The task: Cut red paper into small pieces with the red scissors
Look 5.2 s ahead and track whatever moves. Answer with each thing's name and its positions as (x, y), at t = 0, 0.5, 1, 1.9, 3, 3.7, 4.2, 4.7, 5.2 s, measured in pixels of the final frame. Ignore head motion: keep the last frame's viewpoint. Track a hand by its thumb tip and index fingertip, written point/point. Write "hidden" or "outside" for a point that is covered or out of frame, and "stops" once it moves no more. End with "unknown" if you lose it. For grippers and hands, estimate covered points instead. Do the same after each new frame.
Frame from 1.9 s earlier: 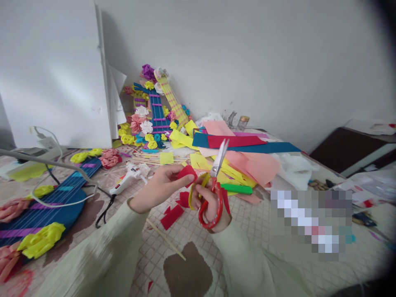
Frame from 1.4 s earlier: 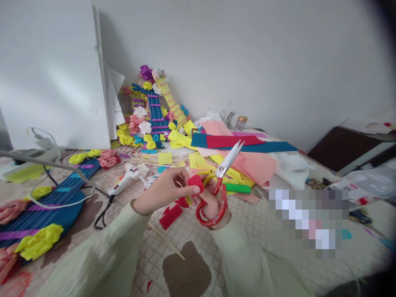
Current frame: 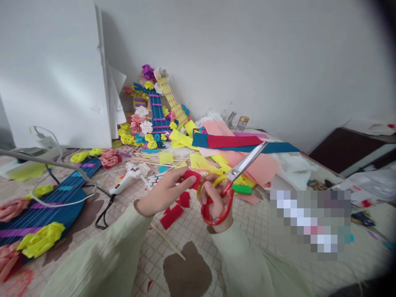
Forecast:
red-handled scissors: (228, 183) (199, 191) (197, 192) (196, 192) stops
small folded red paper piece: (192, 178) (182, 167) (180, 167) (179, 167) (176, 162) (176, 162) (176, 162) (175, 162) (176, 165)
left hand: (197, 177)/(192, 189) (187, 167)/(186, 173) (185, 164)/(184, 170) (185, 163)/(187, 169) (179, 159)/(178, 168) (178, 159)/(176, 167) (179, 159)/(177, 167) (179, 158)/(177, 168) (179, 162)/(176, 171)
right hand: (205, 182)/(206, 181) (184, 203)/(185, 198) (181, 204)/(185, 202) (182, 197)/(176, 196) (182, 203)/(176, 201) (180, 202)/(173, 199) (181, 203)/(175, 200) (183, 200)/(177, 202) (181, 201)/(175, 198)

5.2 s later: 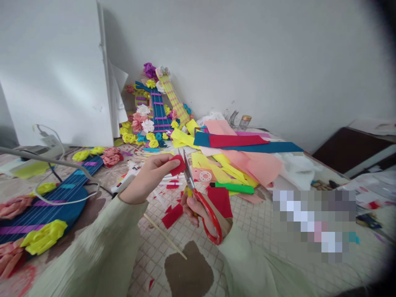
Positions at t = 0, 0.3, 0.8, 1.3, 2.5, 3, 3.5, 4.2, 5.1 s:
red-handled scissors: (195, 191) (194, 192) (193, 193) (193, 193) (193, 193) (193, 192) (202, 186) (218, 180) (225, 179)
small folded red paper piece: (178, 164) (176, 165) (175, 166) (176, 166) (176, 165) (175, 165) (184, 173) (194, 186) (200, 183)
left hand: (181, 161)/(178, 170) (179, 163)/(177, 167) (179, 162)/(175, 168) (179, 161)/(177, 168) (180, 159)/(174, 169) (180, 159)/(174, 169) (188, 168)/(185, 178) (201, 186)/(192, 193) (201, 186)/(199, 191)
right hand: (183, 200)/(176, 197) (182, 201)/(176, 201) (180, 202)/(174, 201) (183, 203)/(176, 199) (184, 200)/(178, 199) (189, 196)/(183, 192) (195, 183)/(187, 196) (199, 182)/(200, 182) (202, 180)/(207, 177)

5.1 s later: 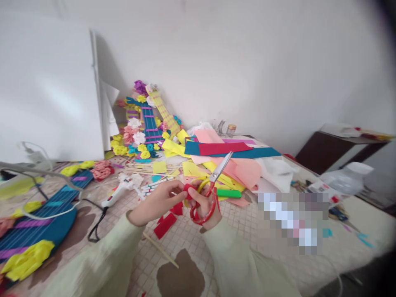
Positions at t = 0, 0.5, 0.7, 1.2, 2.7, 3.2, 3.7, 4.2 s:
red-handled scissors: (210, 186) (207, 186) (207, 186) (199, 188) (204, 185) (205, 185) (201, 188) (189, 199)
small folded red paper piece: (189, 191) (186, 192) (185, 191) (176, 183) (184, 196) (185, 195) (183, 199) hidden
white hot glue gun: (123, 186) (123, 186) (123, 186) (123, 186) (123, 186) (118, 186) (104, 194) (99, 190)
left hand: (189, 194)/(188, 199) (186, 192)/(184, 198) (184, 190)/(183, 197) (177, 180)/(177, 185) (117, 189)/(112, 192) (116, 198)/(110, 202) (107, 198)/(105, 197) (106, 198)/(101, 204)
right hand: (190, 189)/(195, 186) (187, 191)/(191, 189) (187, 191)/(191, 188) (184, 196)/(185, 195) (187, 192)/(193, 188) (187, 190)/(192, 186) (184, 195)/(190, 191) (184, 209)/(187, 206)

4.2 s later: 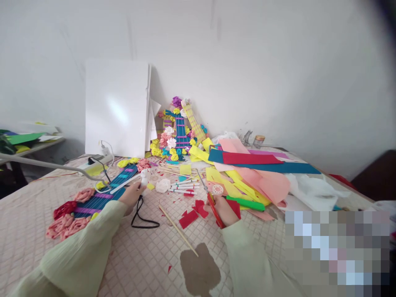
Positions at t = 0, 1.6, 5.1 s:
red-handled scissors: (210, 200) (211, 198) (222, 193)
left hand: (146, 186)/(143, 191) (167, 189)/(169, 177) (171, 149)/(168, 150)
right hand: (205, 208)/(208, 206) (204, 205)/(209, 204) (210, 196)/(217, 198)

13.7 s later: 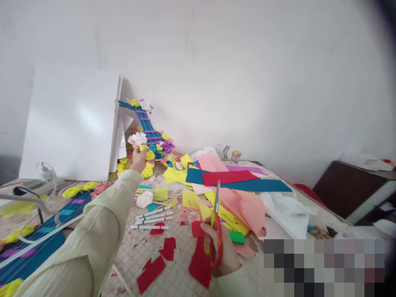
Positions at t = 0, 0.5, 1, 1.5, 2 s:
red-handled scissors: (216, 222) (213, 222) (213, 222) (213, 224) (197, 228)
small folded red paper piece: (197, 229) (195, 231) (195, 228) (193, 236) (173, 242)
blue paper instrument with white and yellow flowers: (147, 132) (138, 149) stops
left hand: (149, 147)/(145, 145) (130, 160)/(127, 159) (144, 161)/(139, 160) (201, 231)/(198, 233) (178, 247)/(174, 247)
right hand: (202, 222)/(205, 225) (199, 222)/(203, 225) (198, 223)/(202, 224) (196, 226)/(200, 224) (182, 235)/(184, 235)

